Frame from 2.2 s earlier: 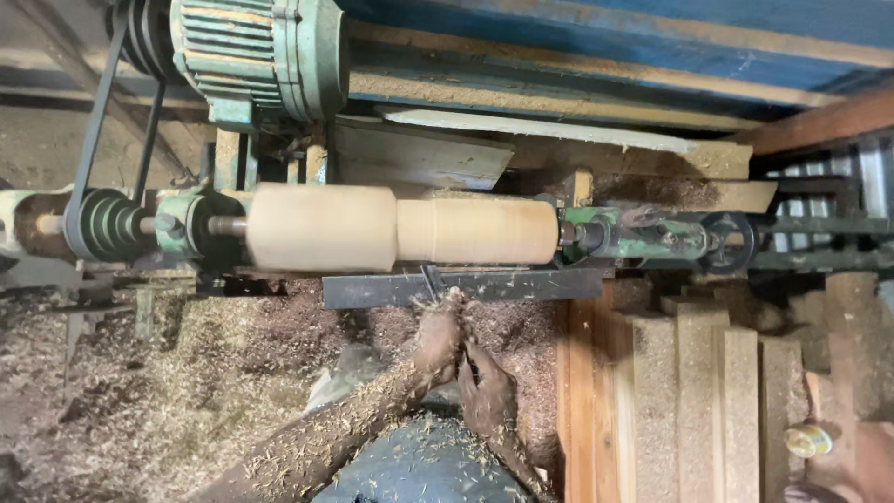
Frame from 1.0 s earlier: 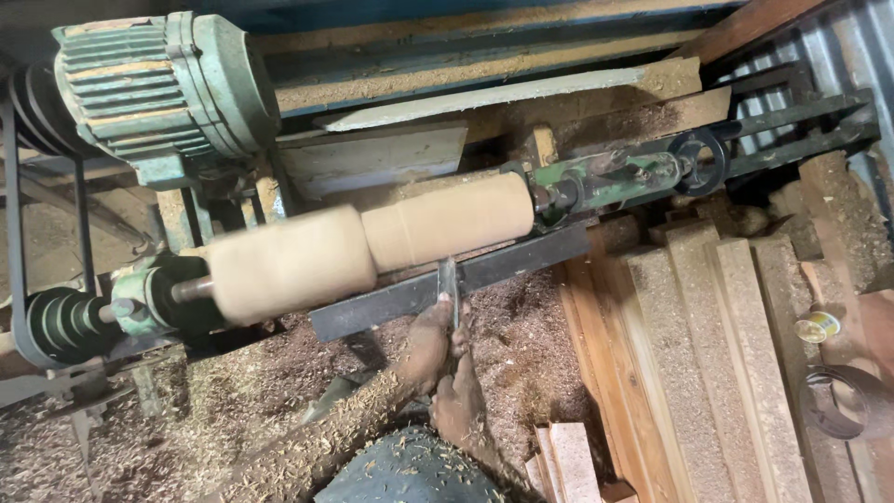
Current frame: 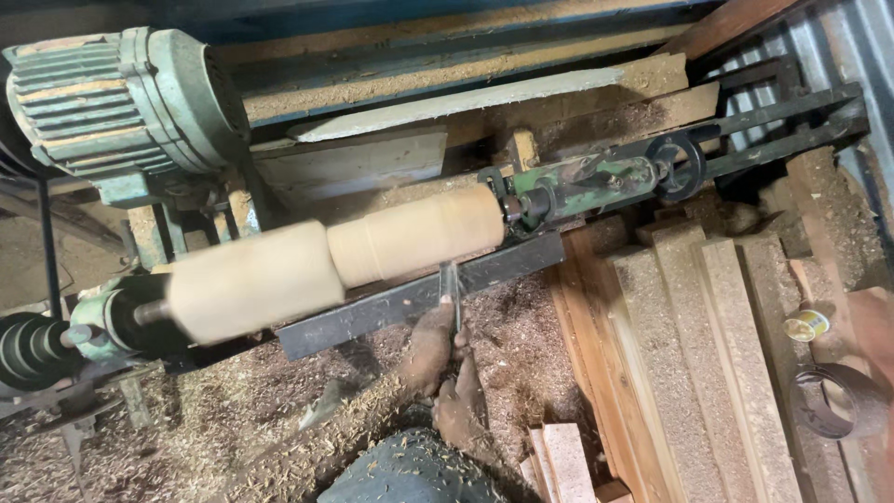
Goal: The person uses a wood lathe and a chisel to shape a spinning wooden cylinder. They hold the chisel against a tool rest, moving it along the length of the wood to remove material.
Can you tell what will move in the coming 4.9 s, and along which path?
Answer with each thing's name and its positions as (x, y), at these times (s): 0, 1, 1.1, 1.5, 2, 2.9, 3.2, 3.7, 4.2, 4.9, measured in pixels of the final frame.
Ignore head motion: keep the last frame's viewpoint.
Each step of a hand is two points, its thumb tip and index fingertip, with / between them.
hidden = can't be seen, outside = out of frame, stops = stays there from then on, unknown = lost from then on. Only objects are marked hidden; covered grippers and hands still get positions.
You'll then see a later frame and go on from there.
metal wood-turning chisel: (455, 303) (484, 292) (487, 290) (499, 287) (506, 282) (528, 275) (537, 293) (522, 289) (539, 275) (509, 284)
black tailstock handwheel: (675, 166) (675, 166) (675, 166) (675, 166) (675, 166) (675, 166) (652, 158) (666, 160) (676, 168) (676, 168)
left hand: (450, 310)/(465, 320) (478, 292)/(496, 310) (485, 289)/(505, 304) (497, 289)/(510, 300) (507, 281)/(524, 301) (526, 276)/(541, 297) (539, 304)/(538, 299) (538, 283)/(541, 304) (540, 263)/(554, 274) (517, 273)/(525, 292)
right hand: (448, 367)/(454, 348) (477, 356)/(481, 341) (485, 354)/(485, 342) (497, 352)/(498, 334) (505, 348)/(506, 326) (535, 340)/(531, 330) (736, 120)/(737, 108) (725, 94)/(721, 104) (578, 323)/(570, 304) (556, 335)/(550, 321)

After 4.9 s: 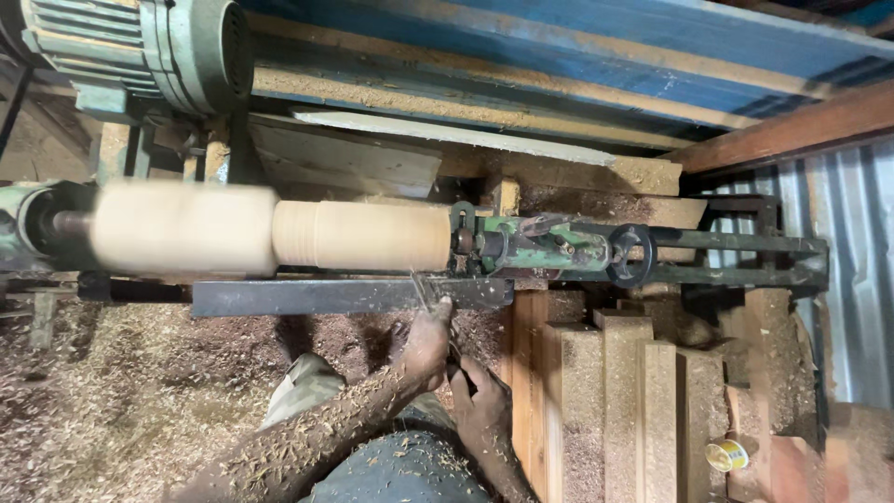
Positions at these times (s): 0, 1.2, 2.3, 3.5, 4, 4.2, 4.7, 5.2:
metal wood-turning chisel: (434, 310) (392, 303) (370, 306) (345, 303) (411, 309) (438, 309) (445, 308) (426, 309)
left hand: (446, 303)/(448, 323) (405, 300)/(406, 315) (389, 316)/(398, 329) (363, 300)/(370, 319) (427, 307)/(435, 321) (449, 315)/(458, 322) (461, 298)/(464, 319) (443, 302)/(445, 318)
right hand: (460, 373)/(461, 359) (417, 370)/(409, 366) (392, 367)/(387, 363) (365, 370)/(365, 361) (428, 371)/(438, 357) (455, 376)/(464, 364) (471, 373)/(473, 362) (449, 374)/(457, 358)

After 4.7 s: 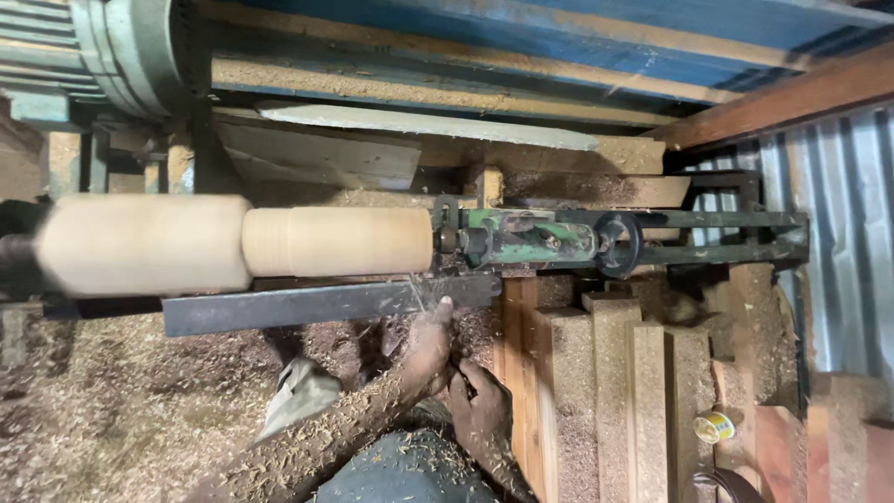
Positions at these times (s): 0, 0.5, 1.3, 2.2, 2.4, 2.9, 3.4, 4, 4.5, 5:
metal wood-turning chisel: (429, 312) (410, 312) (388, 314) (364, 313) (360, 312) (343, 314) (330, 317) (309, 340) (307, 321) (329, 319)
left hand: (445, 300)/(449, 321) (427, 303)/(430, 318) (402, 319)/(407, 320) (382, 312)/(391, 329) (382, 307)/(391, 313) (371, 322)/(386, 330) (369, 311)/(363, 310) (310, 332)/(326, 343) (290, 320)/(301, 342) (316, 321)/(327, 342)
right hand: (459, 376)/(460, 364) (437, 378)/(444, 360) (420, 381)/(429, 364) (393, 377)/(388, 363) (382, 380)/(380, 369) (364, 379)/(359, 379) (336, 387)/(332, 378) (296, 412)/(316, 394) (277, 413)/(286, 401) (305, 387)/(320, 375)

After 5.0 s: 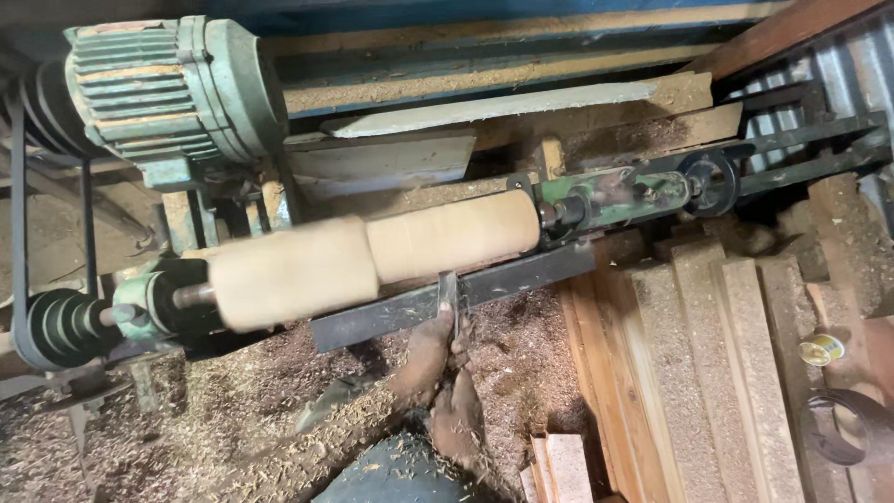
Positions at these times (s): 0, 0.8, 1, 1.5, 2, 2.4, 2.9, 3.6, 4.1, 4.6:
metal wood-turning chisel: (453, 310) (487, 299) (493, 297) (502, 295) (520, 289) (529, 286) (544, 283) (539, 286) (491, 297) (446, 312)
left hand: (448, 313)/(464, 330) (484, 298)/(501, 317) (490, 295)/(502, 316) (503, 297)/(517, 311) (530, 293)/(542, 298) (538, 290)/(555, 302) (549, 277)/(564, 297) (546, 282)/(567, 298) (495, 296)/(513, 315) (443, 315)/(460, 333)
right hand: (444, 377)/(449, 365) (480, 372)/(485, 360) (485, 372)/(489, 357) (500, 370)/(504, 348) (515, 366)/(524, 347) (523, 360)/(547, 342) (539, 358)/(540, 342) (536, 361)/(550, 342) (493, 370)/(506, 347) (445, 377)/(465, 359)

